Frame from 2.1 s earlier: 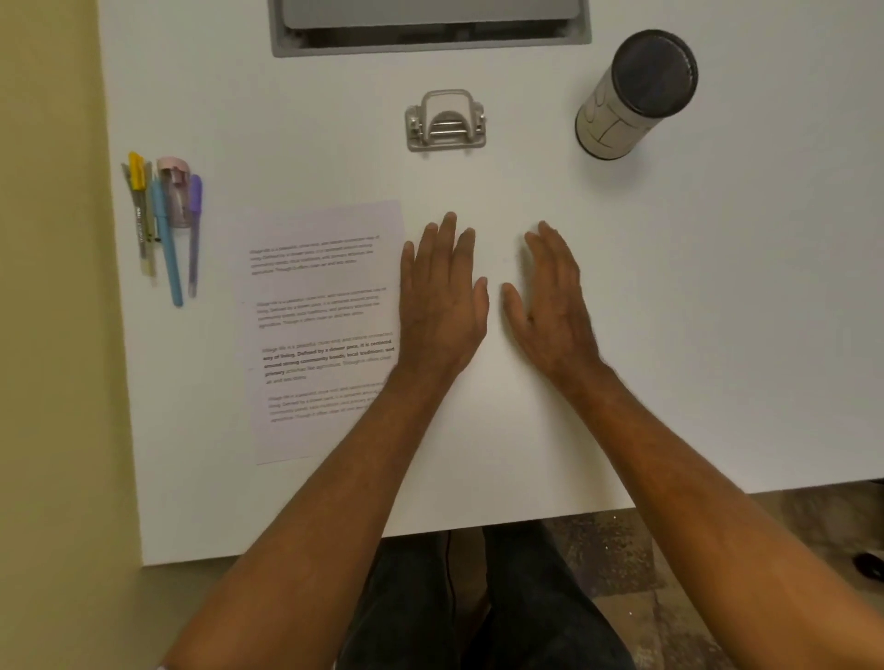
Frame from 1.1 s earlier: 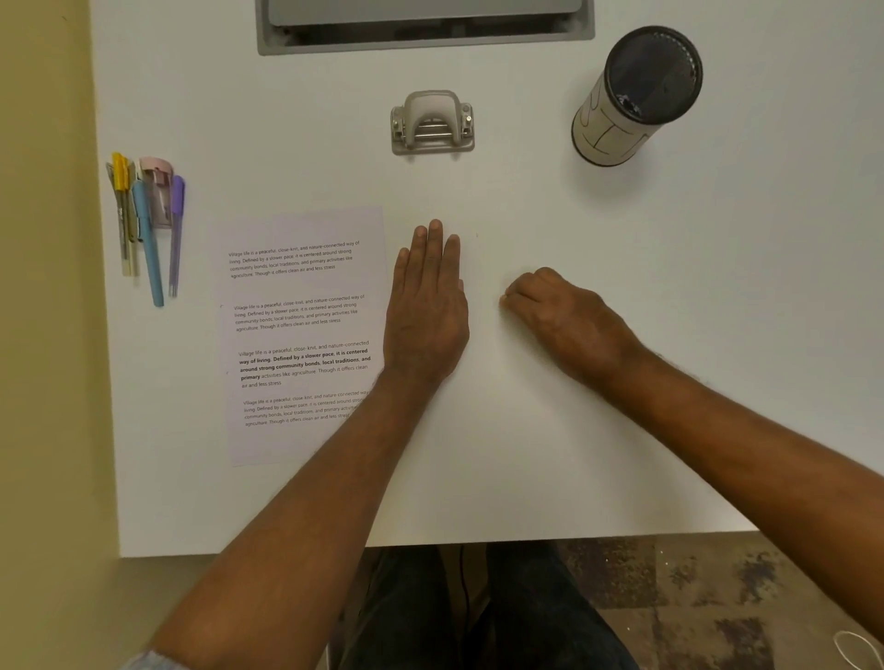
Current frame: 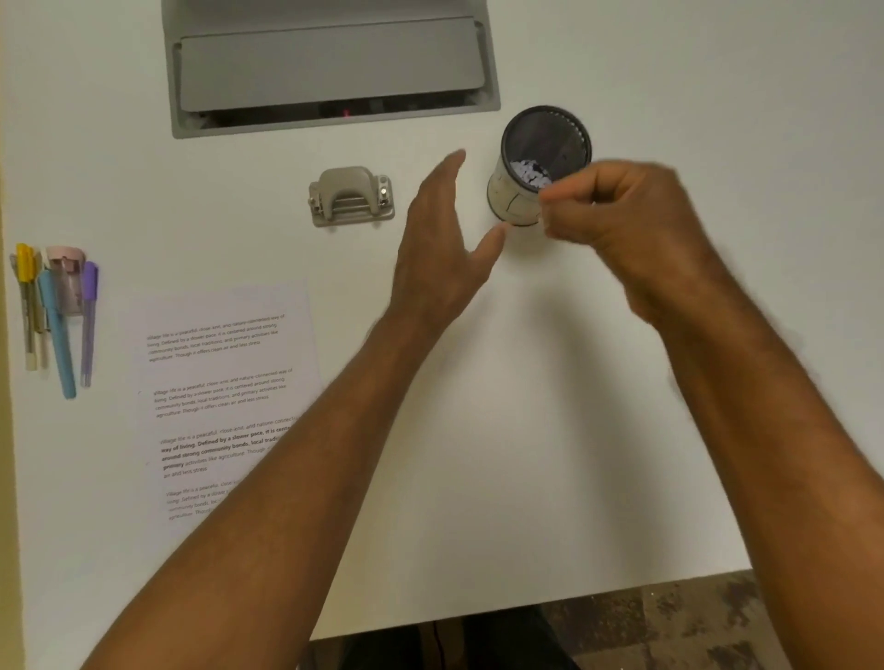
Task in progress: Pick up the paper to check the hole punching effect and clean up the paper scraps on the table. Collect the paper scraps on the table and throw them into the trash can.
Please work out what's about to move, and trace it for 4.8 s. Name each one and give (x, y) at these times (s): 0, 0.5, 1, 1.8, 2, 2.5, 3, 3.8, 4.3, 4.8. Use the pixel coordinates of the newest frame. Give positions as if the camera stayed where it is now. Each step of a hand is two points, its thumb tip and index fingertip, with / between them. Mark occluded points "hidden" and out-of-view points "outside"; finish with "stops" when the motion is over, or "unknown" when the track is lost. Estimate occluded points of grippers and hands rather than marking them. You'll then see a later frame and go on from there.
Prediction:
small white paper scraps: hidden hidden hidden (442, 362) (442, 362) hidden hidden hidden hidden (339, 402)
left hand: (505, 227)/(455, 157) (555, 202)/(500, 124) (556, 197)/(514, 126) (419, 299)/(395, 248) (401, 362)/(382, 314) (393, 373)/(376, 327) (393, 373)/(374, 328) (364, 351)/(390, 332) (355, 356)/(388, 342) (331, 351)/(357, 338)
right hand: (549, 206)/(546, 186) (552, 148)/(540, 124) (548, 134)/(544, 118) (548, 258)/(530, 235) (472, 378)/(482, 336) (418, 345)/(426, 295) (443, 395)/(424, 360) (394, 387)/(377, 383) unknown

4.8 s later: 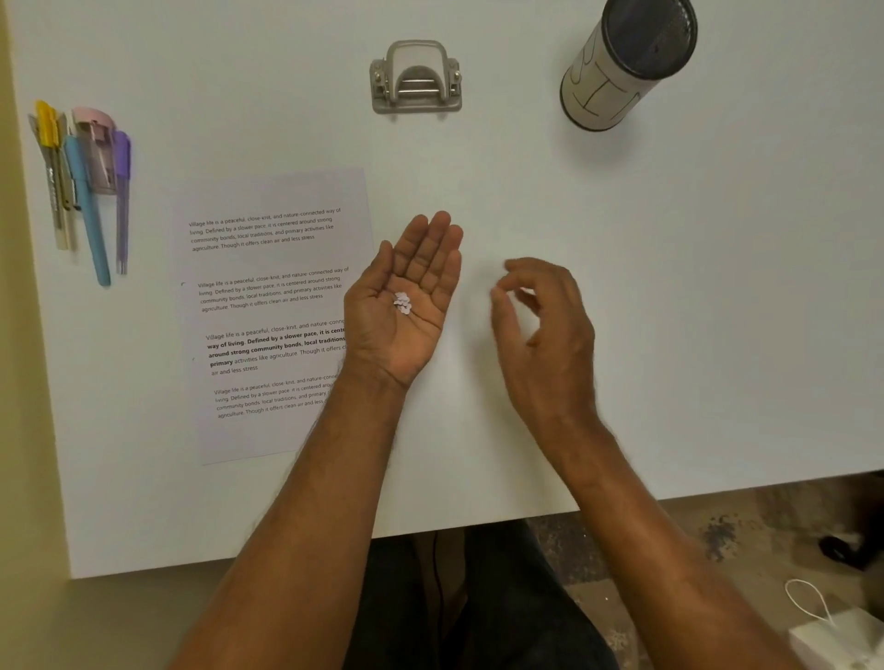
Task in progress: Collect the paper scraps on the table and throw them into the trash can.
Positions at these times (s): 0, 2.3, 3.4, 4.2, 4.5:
small white paper scraps: (402, 303) (387, 291) (404, 297) (399, 287) (395, 284)
left hand: (399, 246)/(436, 226) (383, 243)/(419, 217) (406, 246)/(444, 226) (396, 237)/(435, 216) (393, 234)/(432, 212)
right hand: (515, 303)/(522, 275) (481, 295)/(483, 269) (484, 295)/(476, 294) (497, 330)/(531, 295) (485, 323)/(515, 286)

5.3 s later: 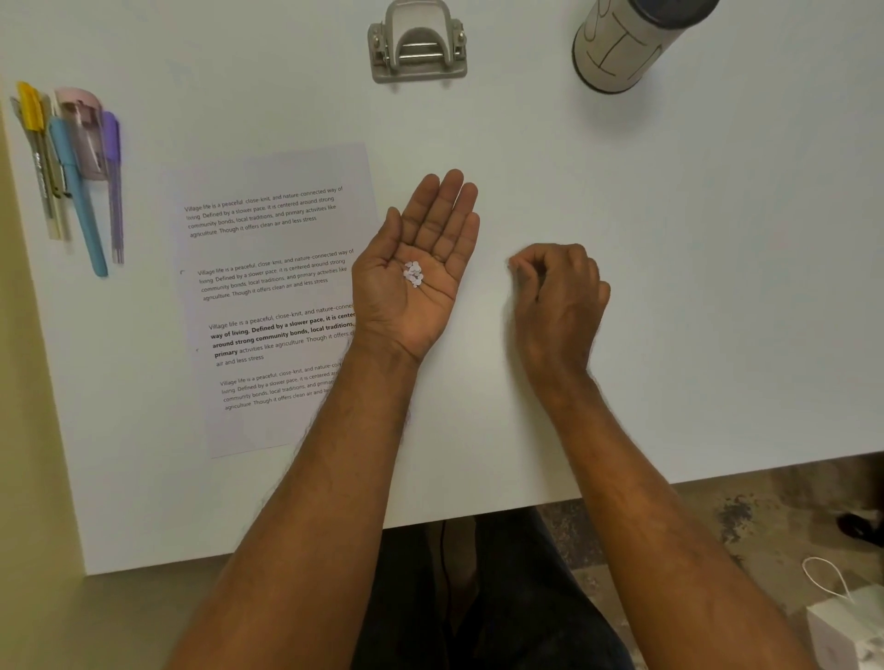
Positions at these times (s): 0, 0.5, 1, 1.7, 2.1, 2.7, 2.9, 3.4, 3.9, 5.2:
small white paper scraps: (413, 273) (423, 275) (411, 279) (411, 275) (420, 273) (410, 268) (414, 272) (412, 272) (417, 278) (380, 259)
left hand: (412, 219)/(453, 194) (425, 227)/(467, 202) (408, 226)/(447, 199) (409, 220)/(449, 193) (420, 219)/(461, 192) (409, 216)/(449, 189) (411, 217)/(452, 192) (409, 216)/(450, 192) (417, 224)/(457, 198) (374, 207)/(409, 176)
right hand: (528, 262)/(519, 267) (442, 293)/(435, 276) (506, 304)/(534, 267) (530, 263)/(521, 270) (500, 269)/(486, 273) (524, 310)/(539, 273) (521, 285)/(533, 260) (525, 263)/(521, 271) (503, 280)/(503, 285) (473, 267)/(530, 222)

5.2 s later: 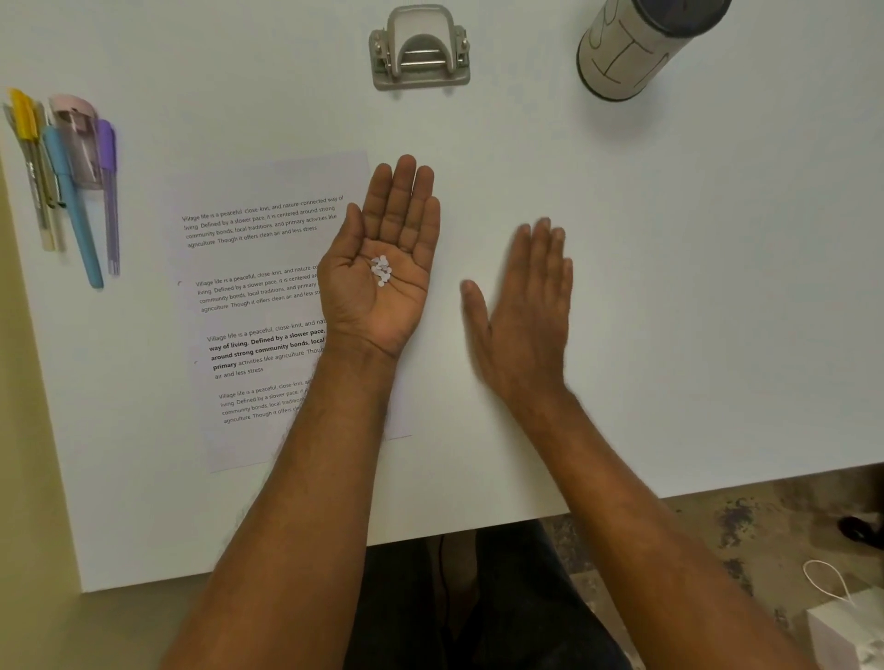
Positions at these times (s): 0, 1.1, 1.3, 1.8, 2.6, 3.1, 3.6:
small white paper scraps: (381, 269) (462, 219) (478, 209) (566, 5) hidden hidden hidden

